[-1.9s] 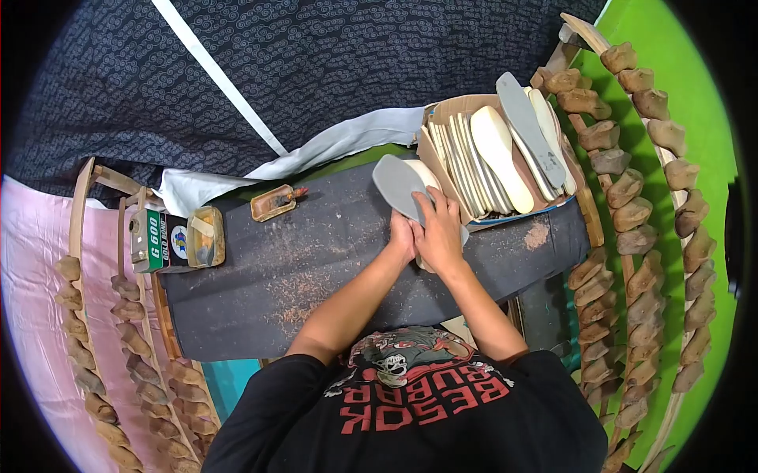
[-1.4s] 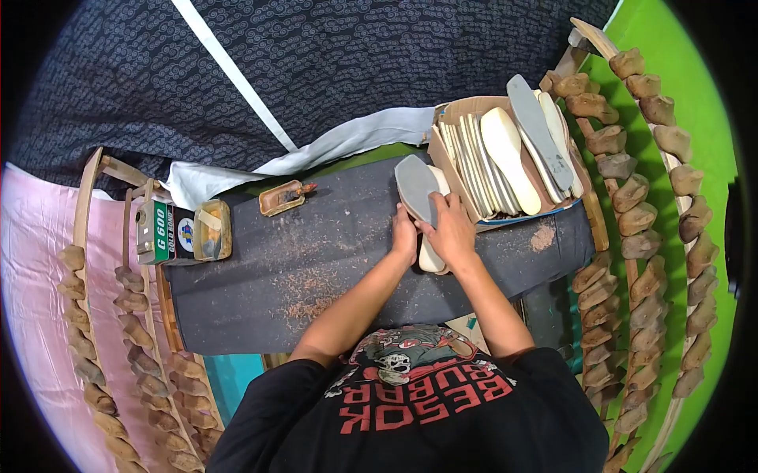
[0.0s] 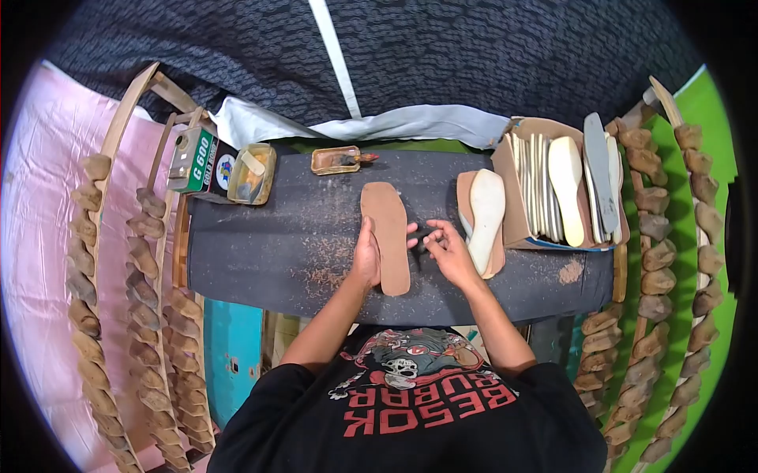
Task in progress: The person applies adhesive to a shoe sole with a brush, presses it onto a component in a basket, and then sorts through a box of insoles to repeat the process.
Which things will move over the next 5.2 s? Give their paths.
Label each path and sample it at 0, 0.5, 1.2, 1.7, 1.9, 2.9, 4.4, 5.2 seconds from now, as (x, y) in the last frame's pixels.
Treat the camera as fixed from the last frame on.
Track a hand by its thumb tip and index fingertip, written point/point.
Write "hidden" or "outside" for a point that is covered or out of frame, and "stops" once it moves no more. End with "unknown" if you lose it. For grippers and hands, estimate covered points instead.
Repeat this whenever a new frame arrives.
brown shoe sole with grey back: (388, 236) (348, 244) (316, 240) (323, 239) (324, 240) (341, 243) (324, 237) (319, 235)
glue brush with orange handle: (359, 158) (359, 158) (346, 152) (357, 150) (357, 149) (376, 177) (330, 174) (315, 204)
left hand: (369, 218)/(389, 206) (322, 226)/(358, 214) (294, 223)/(325, 212) (300, 220)/(333, 212) (301, 221)/(335, 214) (320, 221)/(358, 220) (303, 217)/(339, 209) (296, 215)/(330, 207)
right hand: (426, 241)/(428, 225) (371, 174)/(385, 166) (341, 146)/(342, 149) (363, 137)/(358, 143) (365, 136)/(362, 141) (394, 165)/(392, 163) (332, 166)/(335, 158) (313, 200)/(314, 192)

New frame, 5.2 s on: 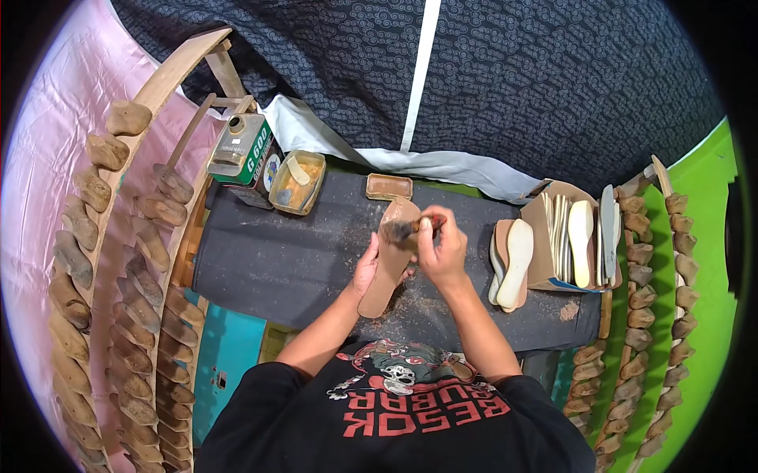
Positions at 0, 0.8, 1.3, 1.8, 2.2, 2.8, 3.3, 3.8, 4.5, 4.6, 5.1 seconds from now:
brown shoe sole with grey back: (391, 257) (379, 258) (369, 250) (382, 248) (374, 239) (378, 244) (381, 245) (379, 248) (358, 243) (358, 242) (380, 239)
glue brush with orange handle: (413, 227) (426, 169) (413, 185) (412, 186) (408, 219) (411, 232) (401, 243) (394, 232) (406, 185) (406, 184) (410, 191)
left hand: (371, 233)/(405, 232) (359, 235)/(397, 230) (342, 232)/(381, 221) (358, 228)/(395, 229) (348, 222)/(385, 222) (351, 223)/(390, 223) (356, 222)/(393, 219) (354, 225)/(390, 222) (331, 227)/(364, 215) (333, 226)/(366, 215) (359, 220)/(391, 215)
right hand: (423, 223)/(424, 216) (436, 166)/(436, 162) (414, 183)/(415, 178) (425, 183)/(421, 174) (420, 210)/(417, 203) (420, 225)/(421, 218) (404, 237)/(402, 230) (400, 235)/(398, 227) (406, 183)/(408, 178) (408, 183)/(410, 178) (425, 184)/(421, 181)

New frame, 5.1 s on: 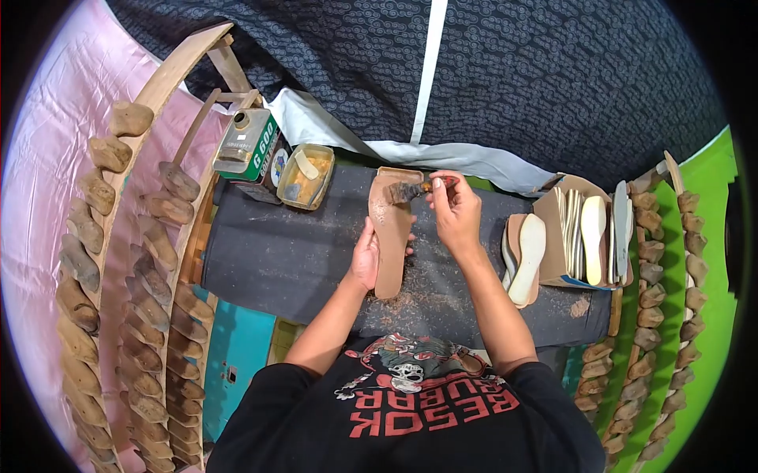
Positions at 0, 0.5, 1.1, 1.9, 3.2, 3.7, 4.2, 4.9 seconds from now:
brown shoe sole with grey back: (391, 235) (395, 238) (396, 236) (375, 231) (362, 236) (366, 227) (377, 216) (385, 221)
glue brush with orange handle: (422, 187) (429, 191) (430, 209) (403, 227) (423, 176) (421, 170) (409, 218) (419, 220)
left hand: (369, 216)/(402, 210) (375, 217)/(410, 214) (371, 217)/(407, 214) (348, 214)/(385, 203) (331, 221)/(369, 206) (339, 214)/(371, 198) (346, 201)/(384, 188) (356, 204)/(396, 195)
right hand: (436, 180)/(432, 177) (440, 187)/(442, 181) (436, 210)/(438, 201) (412, 224)/(414, 217) (421, 173)/(424, 169) (437, 170)/(434, 165) (420, 218)/(424, 208) (426, 217)/(427, 209)

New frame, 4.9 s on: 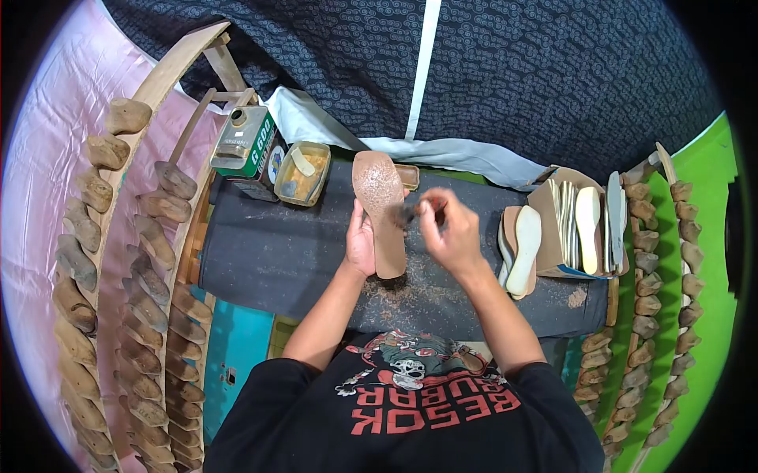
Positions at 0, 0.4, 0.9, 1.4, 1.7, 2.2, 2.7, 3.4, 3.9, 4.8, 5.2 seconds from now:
brown shoe sole with grey back: (384, 213) (385, 213) (386, 214) (387, 214) (382, 213) (375, 215) (363, 217) (357, 197) (374, 191) (385, 193) (389, 191)
glue brush with orange handle: (419, 209) (410, 231) (414, 232) (408, 221) (400, 216) (395, 232) (422, 168) (431, 172) (419, 200) (426, 194) (429, 200)
left hand: (355, 197)/(394, 188) (357, 199)/(396, 189) (357, 198)/(400, 192) (361, 198)/(404, 194) (356, 198)/(396, 191) (346, 201)/(384, 191) (332, 206)/(369, 192) (324, 187)/(364, 173) (340, 179)/(384, 167) (352, 178)/(396, 165) (358, 174)/(399, 163)
right hand: (426, 206)/(426, 198) (416, 230)/(419, 220) (420, 234)/(420, 224) (413, 220)/(416, 209) (408, 211)/(409, 203) (403, 226)/(404, 219) (425, 168)/(426, 163) (447, 169)/(439, 165) (433, 190)/(434, 189) (438, 188)/(442, 184) (440, 194)/(443, 188)

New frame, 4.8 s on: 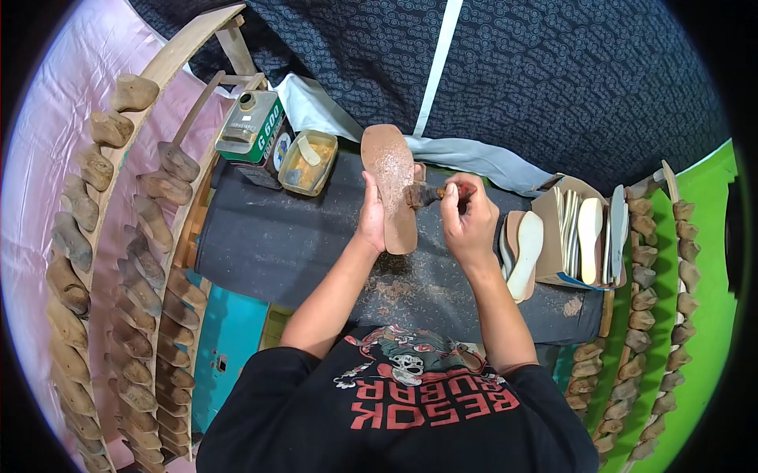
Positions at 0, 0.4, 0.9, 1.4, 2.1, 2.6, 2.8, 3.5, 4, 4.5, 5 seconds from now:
brown shoe sole with grey back: (393, 188) (397, 186) (394, 185) (390, 179) (403, 178) (388, 177) (391, 178) (403, 184) (405, 185) stops
glue brush with orange handle: (437, 193) (439, 199) (426, 221) (419, 228) (433, 224) (443, 229) (433, 240) (456, 208) (459, 210) (463, 216) (458, 222)
left hand: (361, 170)/(406, 161) (367, 166)/(409, 159) (366, 168)/(414, 168) (358, 164)/(406, 159) (368, 160)/(418, 154) (354, 160)/(398, 147) (358, 159)/(404, 146) (373, 164)/(417, 155) (375, 166)/(420, 158) (379, 164)/(428, 162) (381, 165)/(430, 164)
right hand: (449, 187)/(453, 183) (451, 193)/(454, 187) (429, 214)/(433, 208) (427, 226)/(432, 216) (440, 222)/(444, 213) (455, 223)/(459, 217) (443, 234)/(448, 228) (468, 209)/(474, 201) (473, 213)/(477, 205) (472, 218)/(477, 210) (467, 222)/(470, 217)

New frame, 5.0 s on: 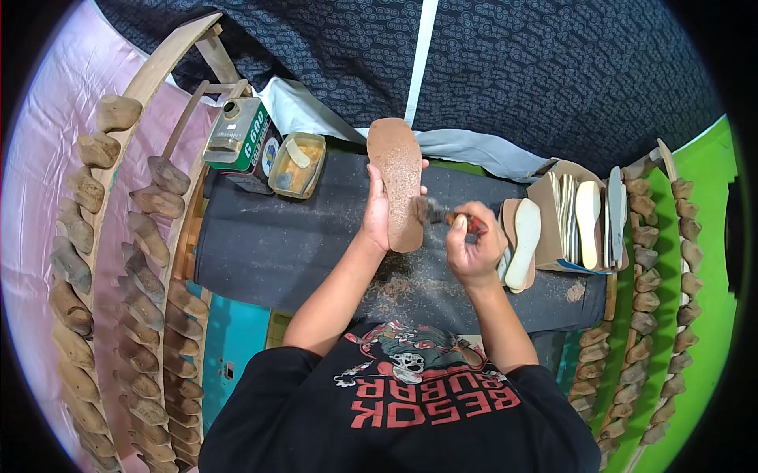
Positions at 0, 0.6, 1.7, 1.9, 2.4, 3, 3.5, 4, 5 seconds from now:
brown shoe sole with grey back: (399, 183) (394, 183) (396, 179) (394, 178) (405, 181) (408, 186) (394, 183) (405, 211) (358, 219)
glue brush with orange handle: (448, 218) (426, 249) (429, 222) (430, 219) (459, 199) (464, 202) (467, 196) (454, 166) (424, 168)
left hand: (367, 163)/(418, 159) (360, 162)/(409, 155) (364, 162)/(412, 155) (360, 161)/(408, 152) (372, 163)/(418, 154) (378, 169)/(423, 162) (362, 168)/(410, 161) (379, 190)/(428, 193) (332, 204)/(372, 195)
right hand: (457, 217)/(460, 211) (434, 245)/(441, 238) (440, 219)/(444, 212) (441, 216)/(447, 209) (473, 201)/(477, 191) (478, 202)/(480, 193) (483, 200)/(485, 189) (473, 169)/(474, 158) (438, 162)/(433, 163)

